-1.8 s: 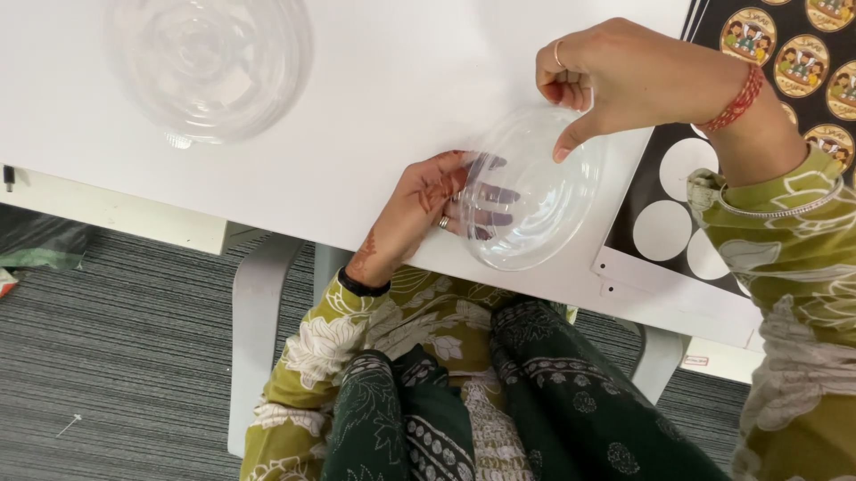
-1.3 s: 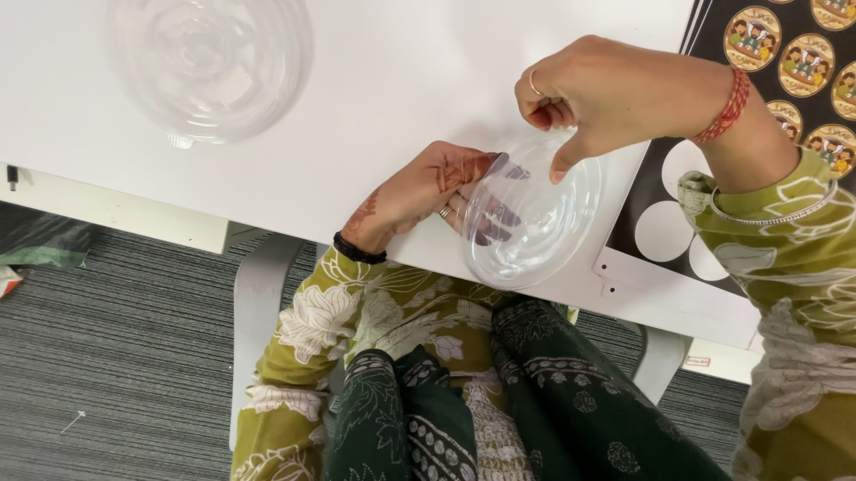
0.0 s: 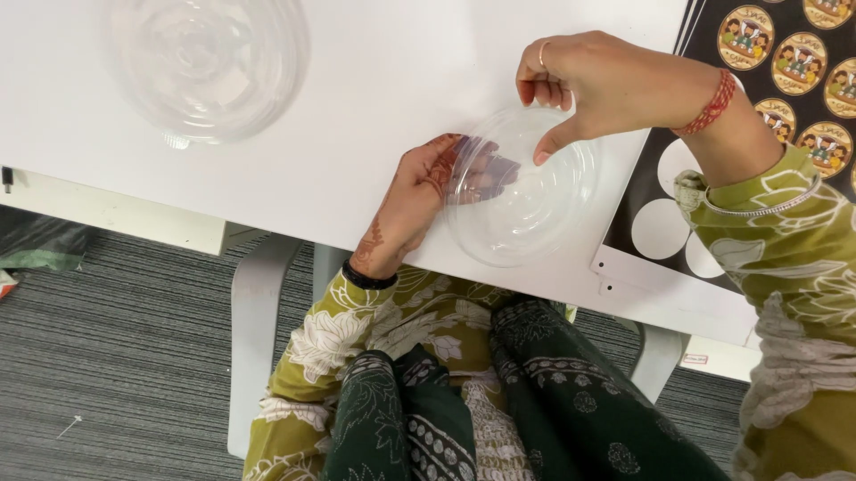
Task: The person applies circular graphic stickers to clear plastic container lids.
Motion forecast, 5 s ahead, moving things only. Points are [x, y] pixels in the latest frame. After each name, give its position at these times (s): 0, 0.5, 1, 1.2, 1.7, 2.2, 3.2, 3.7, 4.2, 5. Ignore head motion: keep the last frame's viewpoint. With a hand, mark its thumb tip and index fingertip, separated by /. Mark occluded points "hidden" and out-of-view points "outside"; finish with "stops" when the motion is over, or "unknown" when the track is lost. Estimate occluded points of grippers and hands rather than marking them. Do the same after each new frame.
clear plastic lid: [524, 186] [525, 167] [537, 186] [534, 204] [536, 202] [549, 194] [548, 181] [548, 186] [536, 189] [522, 200]
small stack of clear plastic lids: [520, 187] [521, 170] [533, 187] [530, 205] [532, 203] [545, 195] [544, 183] [544, 188] [533, 190] [517, 201]
left hand: [462, 159]/[485, 141] [457, 165]/[477, 134] [474, 178]/[487, 121] [471, 163]/[494, 151] [475, 153]/[503, 151] [477, 196]/[506, 155] [476, 187]/[500, 144] [476, 197]/[501, 147] [471, 162]/[483, 139] [472, 164]/[494, 161]
right hand: [543, 165]/[541, 101] [557, 154]/[571, 93] [558, 165]/[547, 100] [544, 175]/[519, 122] [544, 178]/[523, 133] [559, 170]/[531, 118] [557, 155]/[541, 104] [558, 158]/[538, 111] [547, 164]/[521, 113] [545, 183]/[537, 117]

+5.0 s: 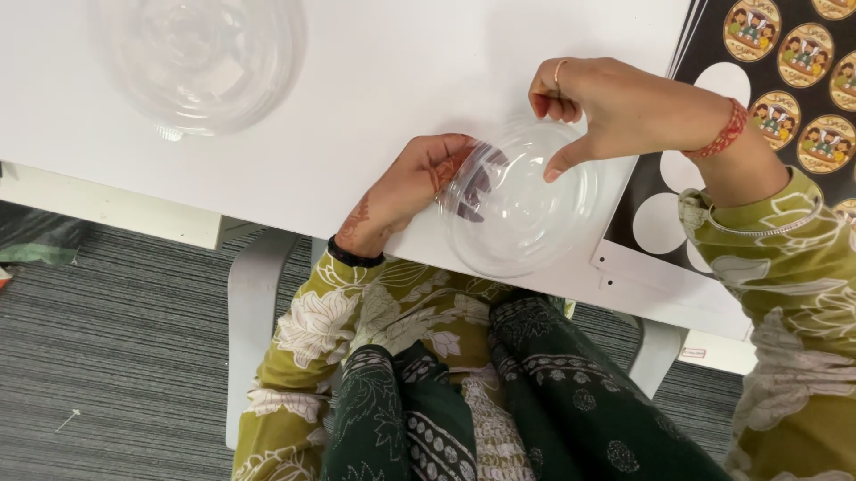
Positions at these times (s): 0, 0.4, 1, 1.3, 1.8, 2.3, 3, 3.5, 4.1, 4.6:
clear plastic lid: [524, 196] [526, 195] [517, 207] [509, 181] [506, 163] [500, 166] [490, 155] [494, 158] [501, 138] [505, 152]
small stack of clear plastic lids: [519, 198] [519, 196] [513, 207] [503, 182] [499, 166] [495, 169] [484, 158] [488, 161] [492, 140] [495, 154]
left hand: [474, 160]/[496, 156] [469, 157]/[491, 158] [481, 161]/[498, 160] [469, 143]/[483, 134] [465, 133]/[455, 145] [476, 140]/[440, 146] [462, 129]/[457, 80] [480, 133]/[457, 79] [455, 165]/[453, 113] [476, 220]/[478, 154]
right hand: [548, 179]/[541, 113] [547, 175]/[548, 114] [540, 182]/[532, 131] [534, 164]/[535, 76] [567, 148]/[567, 103] [565, 126]/[567, 116] [479, 273]/[493, 195] [475, 250]/[497, 183] [488, 227]/[505, 166] [503, 238]/[511, 178]

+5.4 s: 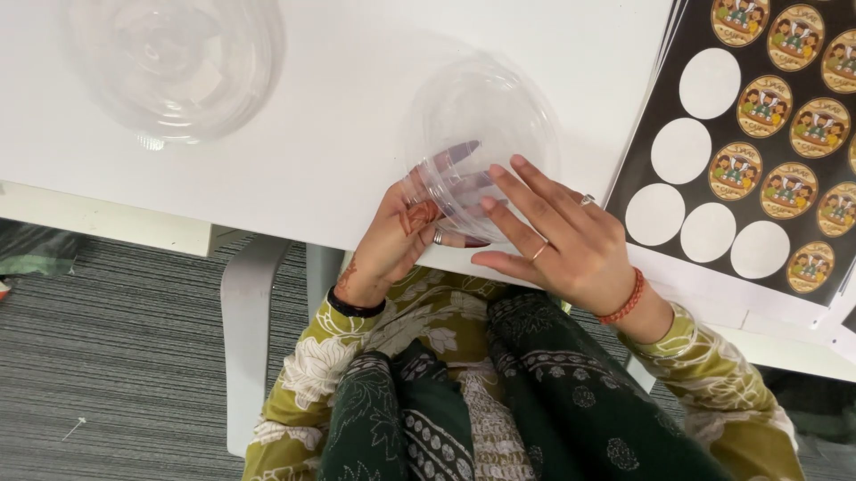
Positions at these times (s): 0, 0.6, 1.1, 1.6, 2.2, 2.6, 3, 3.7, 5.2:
clear plastic lid: [490, 147] [572, 143] [584, 103] [528, 105] [493, 113] [435, 83] stops
small stack of clear plastic lids: [483, 152] [479, 168] [416, 131] [169, 23] [101, 5] stops
black sheet of round stickers: [781, 91] [781, 91] [781, 91] [781, 91] [781, 91] [781, 91] [781, 91] [712, 69] [726, 89]
round cafe logo sticker: [811, 267] [811, 267] [811, 267] [811, 267] [811, 267] [811, 267] [811, 267] [811, 267] [704, 227]
left hand: [446, 193]/[462, 150] [444, 202]/[471, 164] [386, 193]/[391, 154] [221, 93]/[67, 80] [228, 98]/[117, 64] [314, 128]/[214, 141] [595, 282]/[605, 247] [598, 299]/[603, 302] [636, 271]/[642, 265]
right hand: [478, 245]/[489, 197] [584, 206]/[602, 166] [611, 174]/[630, 139] [544, 178]/[550, 183] [498, 206]/[502, 186] [555, 244]/[549, 223] [755, 226]/[770, 218] [684, 258]/[691, 256] [688, 257]/[694, 245]

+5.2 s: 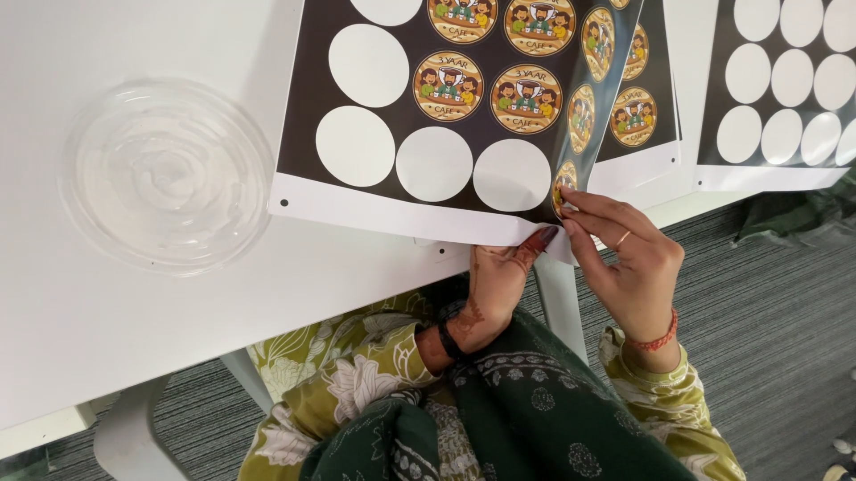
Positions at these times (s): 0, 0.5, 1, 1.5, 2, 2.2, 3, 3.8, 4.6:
black sheet of round stickers: [475, 67] [485, 76] [502, 56] stops
round cafe logo sticker: [566, 190] [581, 177] [617, 137] [638, 135] [709, 91] [653, 135] [375, 237] [281, 218] [241, 148]
left hand: [546, 236]/[552, 226] [553, 244]/[562, 233] [574, 294]/[570, 196] [563, 296]/[569, 205] [576, 301]/[583, 211] [566, 291]/[568, 267] [369, 274]/[347, 268] [254, 254]/[238, 237] [235, 232]/[184, 216]
right hand: [568, 223]/[567, 209] [590, 199]/[591, 191] [628, 163]/[629, 158] [674, 131]/[674, 130] [722, 127]/[722, 125] [685, 156]/[683, 154] [420, 262]/[402, 265] [337, 200]/[330, 189] [284, 133]/[292, 146]

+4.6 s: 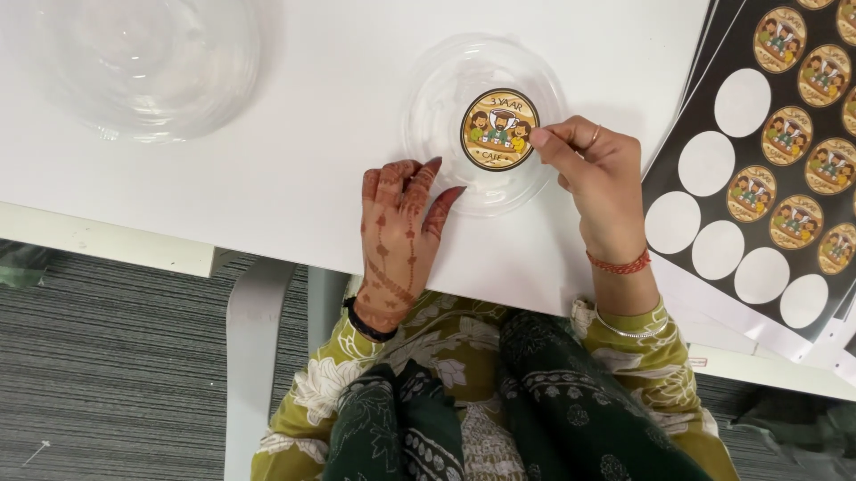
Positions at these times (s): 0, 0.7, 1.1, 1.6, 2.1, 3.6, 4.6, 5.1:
round cafe logo sticker: [500, 130] [489, 130] [493, 133] [498, 133] [498, 133] [519, 150] stops
left hand: [454, 190]/[434, 161] [462, 191]/[446, 148] [486, 207]/[468, 148] [491, 210]/[477, 146] [501, 228]/[477, 151] [490, 223]/[463, 153] [491, 220]/[466, 148] [497, 229]/[457, 159]
right hand: [538, 133]/[532, 144] [526, 136]/[526, 140] [525, 135]/[531, 142] [523, 139]/[533, 147] [517, 141]/[537, 154] [479, 184]/[478, 123] [489, 183]/[500, 114] [491, 213]/[475, 161]

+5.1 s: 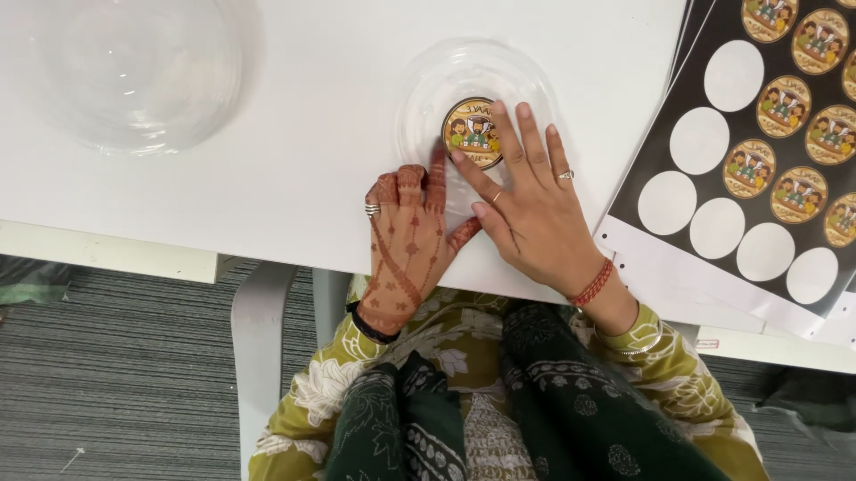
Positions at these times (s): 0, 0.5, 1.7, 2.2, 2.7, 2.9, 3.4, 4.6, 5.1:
clear plastic lid: [476, 127] [476, 127] [476, 127] [476, 127] [476, 127] [476, 127] [476, 127] [451, 112] hidden
round cafe logo sticker: [475, 132] [475, 132] [475, 132] [475, 132] [475, 132] [475, 132] [475, 132] [439, 135] hidden
left hand: [483, 217]/[437, 149] [493, 220]/[427, 147] [491, 223]/[430, 150] [492, 221]/[428, 146] [485, 220]/[428, 145] [484, 217]/[429, 145] [494, 223]/[429, 149] [371, 141]/[366, 117] unknown
right hand: [475, 202]/[455, 150] [516, 173]/[494, 139] [507, 140]/[479, 107] [500, 143]/[475, 104] [505, 187]/[475, 138] [489, 197]/[456, 157] [537, 189]/[506, 159] [536, 142]/[544, 100] [556, 133]/[556, 102]

